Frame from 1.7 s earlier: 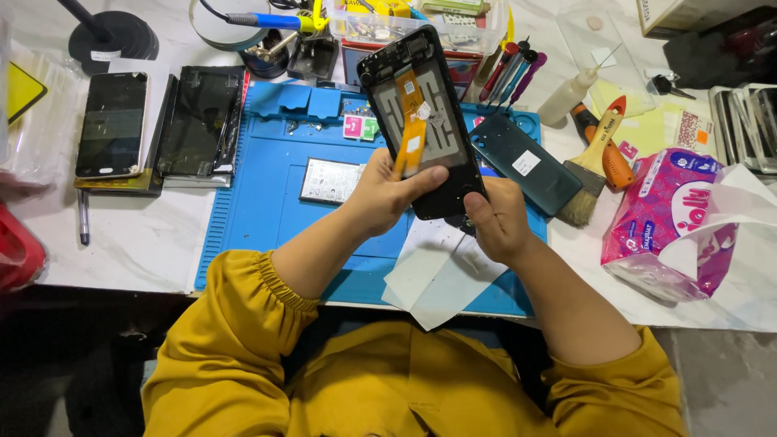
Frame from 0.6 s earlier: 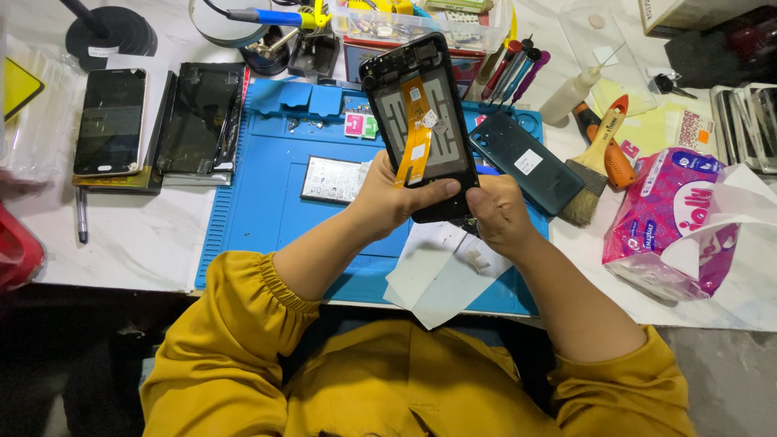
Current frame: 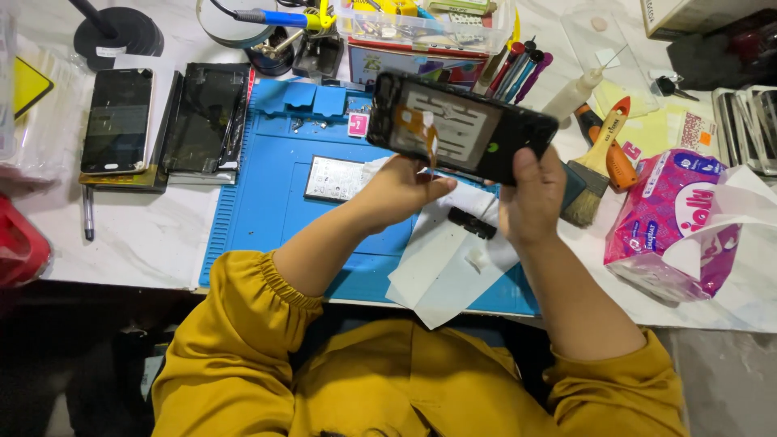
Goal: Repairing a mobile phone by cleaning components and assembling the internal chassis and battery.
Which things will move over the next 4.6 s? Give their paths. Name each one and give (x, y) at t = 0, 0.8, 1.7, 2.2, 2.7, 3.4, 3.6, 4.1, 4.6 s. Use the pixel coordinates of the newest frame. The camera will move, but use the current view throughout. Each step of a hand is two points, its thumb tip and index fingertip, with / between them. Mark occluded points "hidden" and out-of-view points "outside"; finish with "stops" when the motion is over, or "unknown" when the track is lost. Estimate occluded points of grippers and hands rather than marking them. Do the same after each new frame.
black phone chassis with orange flex cable: (461, 129) (442, 190) (441, 188) (441, 189) (442, 189) (454, 200) (452, 203) (451, 208) (462, 208)
black plastic motherboard cover: (520, 146) (478, 152) (474, 152) (473, 155) (470, 158) (473, 162) (470, 171) (466, 175) (480, 164)
left hand: (456, 182)/(450, 163) (444, 161)/(474, 148) (446, 163)/(472, 138) (446, 166)/(478, 147) (444, 172)/(479, 149) (436, 164)/(464, 161) (436, 161)/(467, 158) (434, 151)/(458, 165) (452, 179)/(446, 201)
right hand: (525, 147)/(513, 150) (454, 175)/(494, 123) (459, 175)/(492, 130) (460, 173)/(488, 132) (458, 175)/(485, 136) (483, 173)/(502, 154) (478, 173)/(486, 198) (463, 186)/(480, 208) (491, 174)/(471, 190)

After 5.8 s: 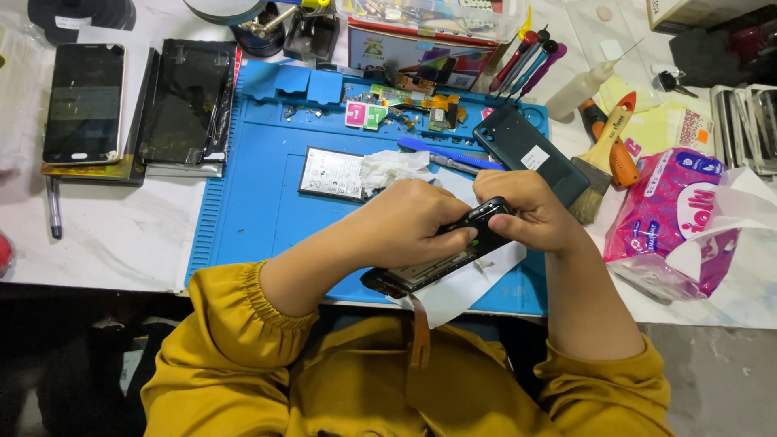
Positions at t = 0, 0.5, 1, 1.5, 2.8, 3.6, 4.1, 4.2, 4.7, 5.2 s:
black phone chassis with orange flex cable: (442, 251) (438, 256) (436, 249) (442, 249) (456, 197) (451, 191) stops
black plastic motherboard cover: (488, 226) (486, 234) (483, 229) (489, 230) (481, 155) (475, 151) stops
left hand: (470, 233)/(447, 238) (467, 236)/(434, 240) (469, 238)/(441, 240) (472, 233)/(446, 242) (444, 154)/(489, 179) (444, 153)/(481, 147) (446, 161)/(481, 145) (444, 160)/(478, 146) (446, 159)/(480, 147) (430, 145)/(478, 145)
right hand: (484, 217)/(506, 228) (479, 220)/(494, 237) (468, 237)/(499, 233) (472, 238)/(504, 236) (463, 183)/(499, 123) (465, 176)/(496, 129) stops

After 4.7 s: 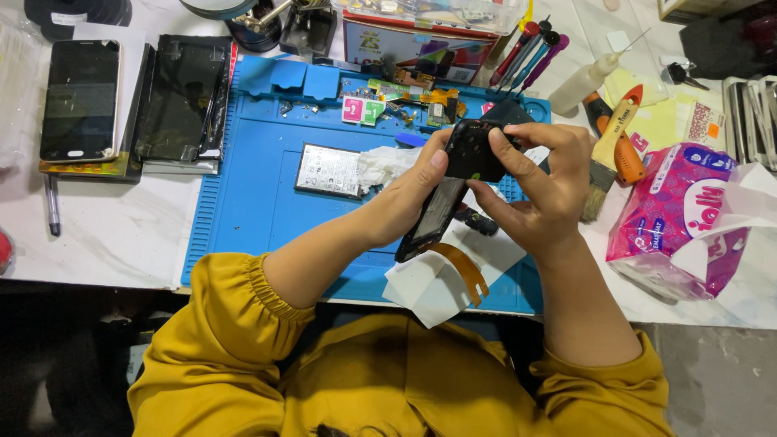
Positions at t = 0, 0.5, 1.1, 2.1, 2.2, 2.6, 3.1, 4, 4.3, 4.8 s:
black phone chassis with orange flex cable: (447, 191) (447, 193) (452, 195) (461, 213) (460, 218) (455, 220) (455, 228) (456, 189) (457, 192) (464, 197)
black plastic motherboard cover: (475, 151) (472, 150) (469, 153) (489, 178) (490, 183) (488, 191) (486, 195) (492, 145) (546, 136) (578, 134)
left hand: (442, 157)/(478, 144) (426, 142)/(476, 141) (455, 170)/(478, 144) (462, 187)/(475, 181) (465, 192)/(479, 184) (462, 197)/(482, 182) (448, 178)/(463, 199) (447, 160)/(488, 146) (449, 158)/(488, 144) (447, 159)/(493, 149)
right hand: (469, 173)/(491, 128) (468, 172)/(490, 129) (464, 173)/(484, 131) (493, 170)/(488, 145) (489, 171)/(485, 154) (489, 175)/(487, 168) (482, 173)/(480, 169) (471, 182)/(501, 127) (561, 161)/(552, 110) (615, 137)/(581, 106)

